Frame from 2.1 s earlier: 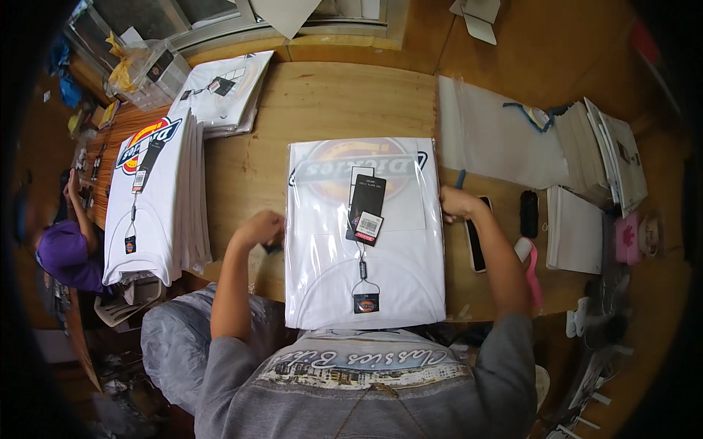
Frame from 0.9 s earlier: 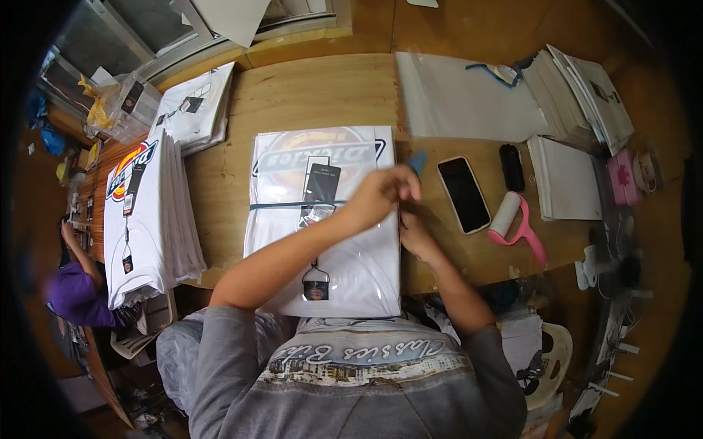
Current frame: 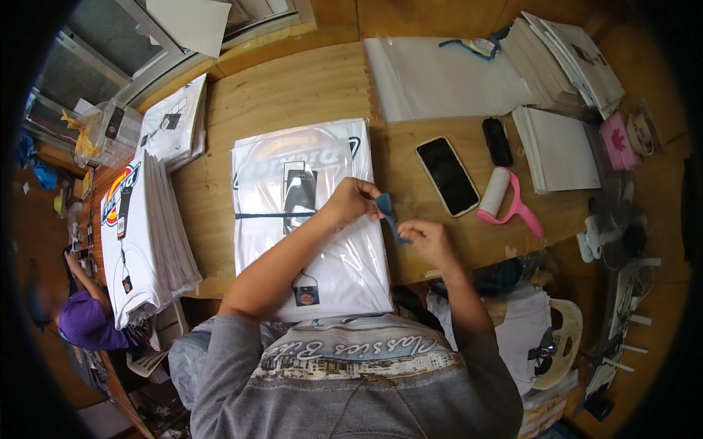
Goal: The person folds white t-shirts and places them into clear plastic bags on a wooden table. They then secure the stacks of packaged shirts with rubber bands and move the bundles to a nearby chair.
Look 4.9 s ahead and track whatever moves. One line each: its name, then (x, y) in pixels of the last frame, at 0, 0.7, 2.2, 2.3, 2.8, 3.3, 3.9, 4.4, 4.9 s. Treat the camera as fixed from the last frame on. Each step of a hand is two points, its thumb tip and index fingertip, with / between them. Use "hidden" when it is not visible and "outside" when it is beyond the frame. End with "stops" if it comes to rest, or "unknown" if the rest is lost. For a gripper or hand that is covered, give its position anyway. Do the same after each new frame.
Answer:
left hand: (381, 206)/(386, 207) (365, 214)/(371, 215) (372, 199)/(372, 196) (371, 199)/(372, 195) (373, 190)/(373, 195) (365, 181)/(364, 183) (362, 188)/(360, 189) (366, 198)/(365, 192) (368, 202)/(365, 201)
right hand: (402, 229)/(399, 228) (405, 205)/(404, 204) (371, 202)/(383, 214) (374, 203)/(381, 208) (390, 197)/(387, 197) (404, 190)/(399, 203) (415, 157)/(409, 174) (350, 207)/(346, 198) (394, 240)/(391, 239)

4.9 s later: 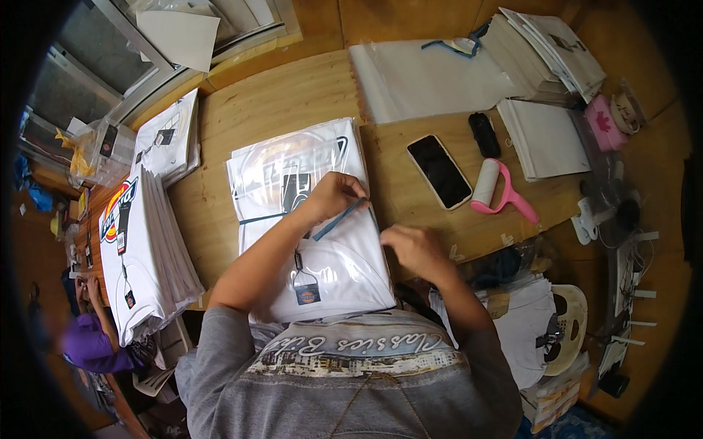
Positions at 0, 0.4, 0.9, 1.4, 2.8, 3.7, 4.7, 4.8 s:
blue fabric tie strip: (288, 215) (291, 210) (288, 208) (291, 209) (313, 195) (315, 209) (310, 204) (309, 204)
left hand: (364, 202)/(361, 201) (371, 209)/(374, 208) (360, 210)/(362, 206) (358, 220)/(361, 215) (257, 205)/(252, 202) (266, 223)/(264, 218) (368, 189)/(368, 186) (364, 186)/(366, 185)
right hand: (393, 236)/(390, 235) (378, 192)/(369, 185) (378, 187)/(373, 180) (431, 165)/(426, 163) (357, 190)/(365, 171) (376, 188)/(380, 183) (491, 158)/(485, 163) (492, 158)/(487, 163)

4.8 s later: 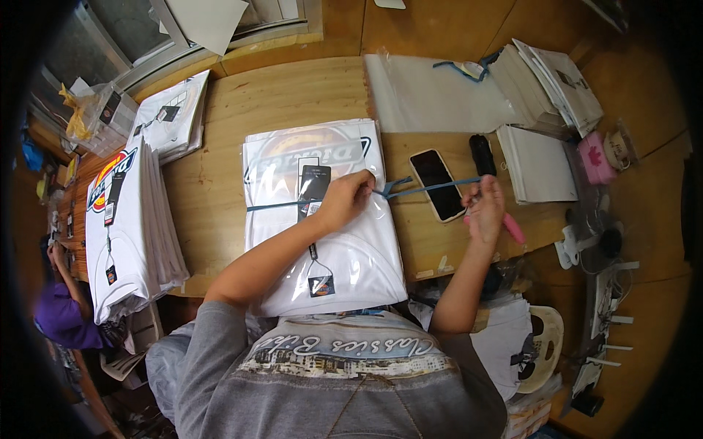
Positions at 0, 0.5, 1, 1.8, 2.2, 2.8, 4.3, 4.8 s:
blue fabric tie strip: (311, 201) (372, 187) (252, 112) (317, 206) (402, 200) (394, 208) (301, 206) (291, 206)
left hand: (366, 190)/(368, 189) (339, 181)/(344, 185) (270, 172)/(270, 166) (398, 214)/(394, 213) (363, 189)/(367, 179) (165, 208)/(168, 207) (387, 217)/(390, 213) (352, 207)/(358, 205)
right hand: (491, 177)/(485, 181) (384, 207)/(382, 192) (387, 198)/(388, 199) (405, 187)/(397, 175) (388, 213)/(397, 187) (410, 201)/(405, 202) (400, 206)/(391, 195) (413, 208)/(409, 207)

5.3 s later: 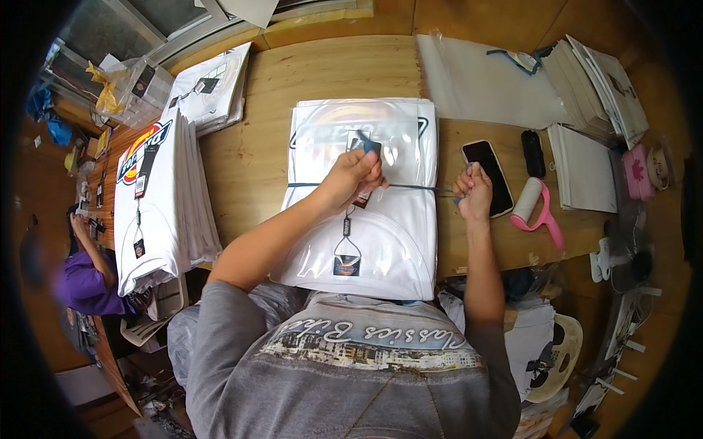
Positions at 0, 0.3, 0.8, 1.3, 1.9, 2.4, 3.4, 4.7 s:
blue fabric tie strip: (401, 187) (392, 188) (396, 184) (391, 187) (334, 181) (341, 189) (341, 187) (329, 187)
left hand: (380, 152)/(378, 175) (383, 138)/(379, 161) (373, 152)/(369, 174) (462, 159)/(450, 162) (427, 177)/(425, 174) (430, 171)/(421, 175) (425, 176)/(425, 177) (413, 201)/(416, 197)
right hand: (473, 161)/(466, 172) (436, 203)/(443, 208) (470, 159)/(460, 174) (420, 187)/(429, 192) (426, 182)/(429, 186) (456, 141)/(446, 147) (432, 185)/(435, 181) (427, 178)/(425, 175)

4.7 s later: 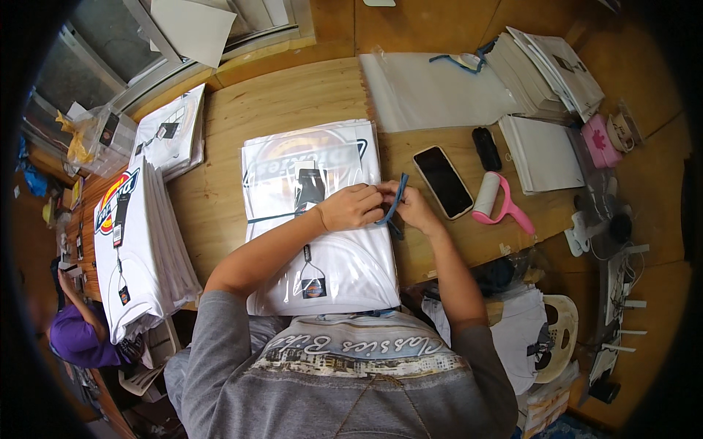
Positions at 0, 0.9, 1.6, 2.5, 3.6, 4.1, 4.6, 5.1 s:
stack of bagged white t-shirts: (319, 215) (319, 215) (321, 214) (283, 181) (276, 207) (310, 240) (313, 240) (318, 236)
blue fabric tie strip: (291, 215) (291, 214) (327, 208) (364, 240) (285, 205) (326, 236) stops
left hand: (372, 216)/(374, 212) (369, 214)/(373, 210) (266, 192)/(254, 195) (244, 234)/(200, 161) (202, 187)/(190, 199) (223, 256)/(245, 252) (246, 264)/(236, 250) (264, 175)/(262, 190)
right hand: (384, 192)/(381, 190) (392, 194)/(388, 186) (385, 190)/(378, 196) (420, 347)/(572, 30) (371, 154)/(366, 156) (410, 185)/(393, 182) (396, 214)/(400, 170) (318, 155)/(337, 162)

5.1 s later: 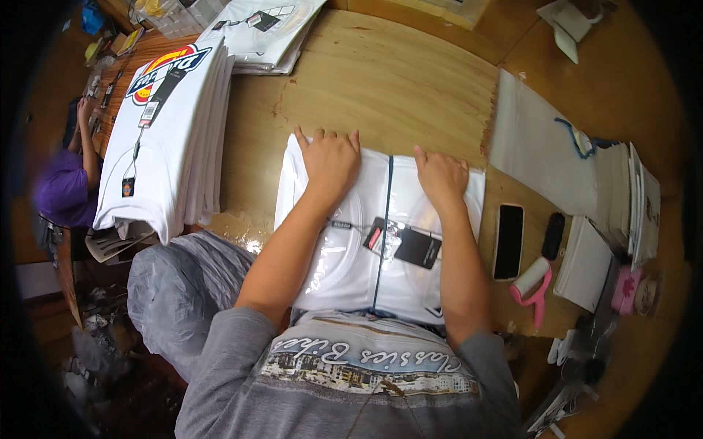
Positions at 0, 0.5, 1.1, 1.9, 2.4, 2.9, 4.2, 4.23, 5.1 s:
stack of bagged white t-shirts: (379, 233) (384, 218) (380, 228) (376, 404) outside outside hidden hidden hidden
blue fabric tie strip: (386, 230) (388, 214) (364, 229) (377, 400) outside outside hidden hidden hidden
left hand: (355, 133)/(341, 145) (346, 152)/(339, 159) (267, 196)/(272, 187) (383, 373)/(412, 345) outside outside (110, 185)/(109, 192) (111, 185)/(110, 193) (118, 186)/(106, 163)
right hand: (420, 147)/(430, 163) (420, 162)/(425, 176) (459, 225)/(457, 236) (363, 423)/(378, 419) outside outside (227, 209)/(227, 197) (217, 200)/(217, 190) (176, 169)/(179, 174)

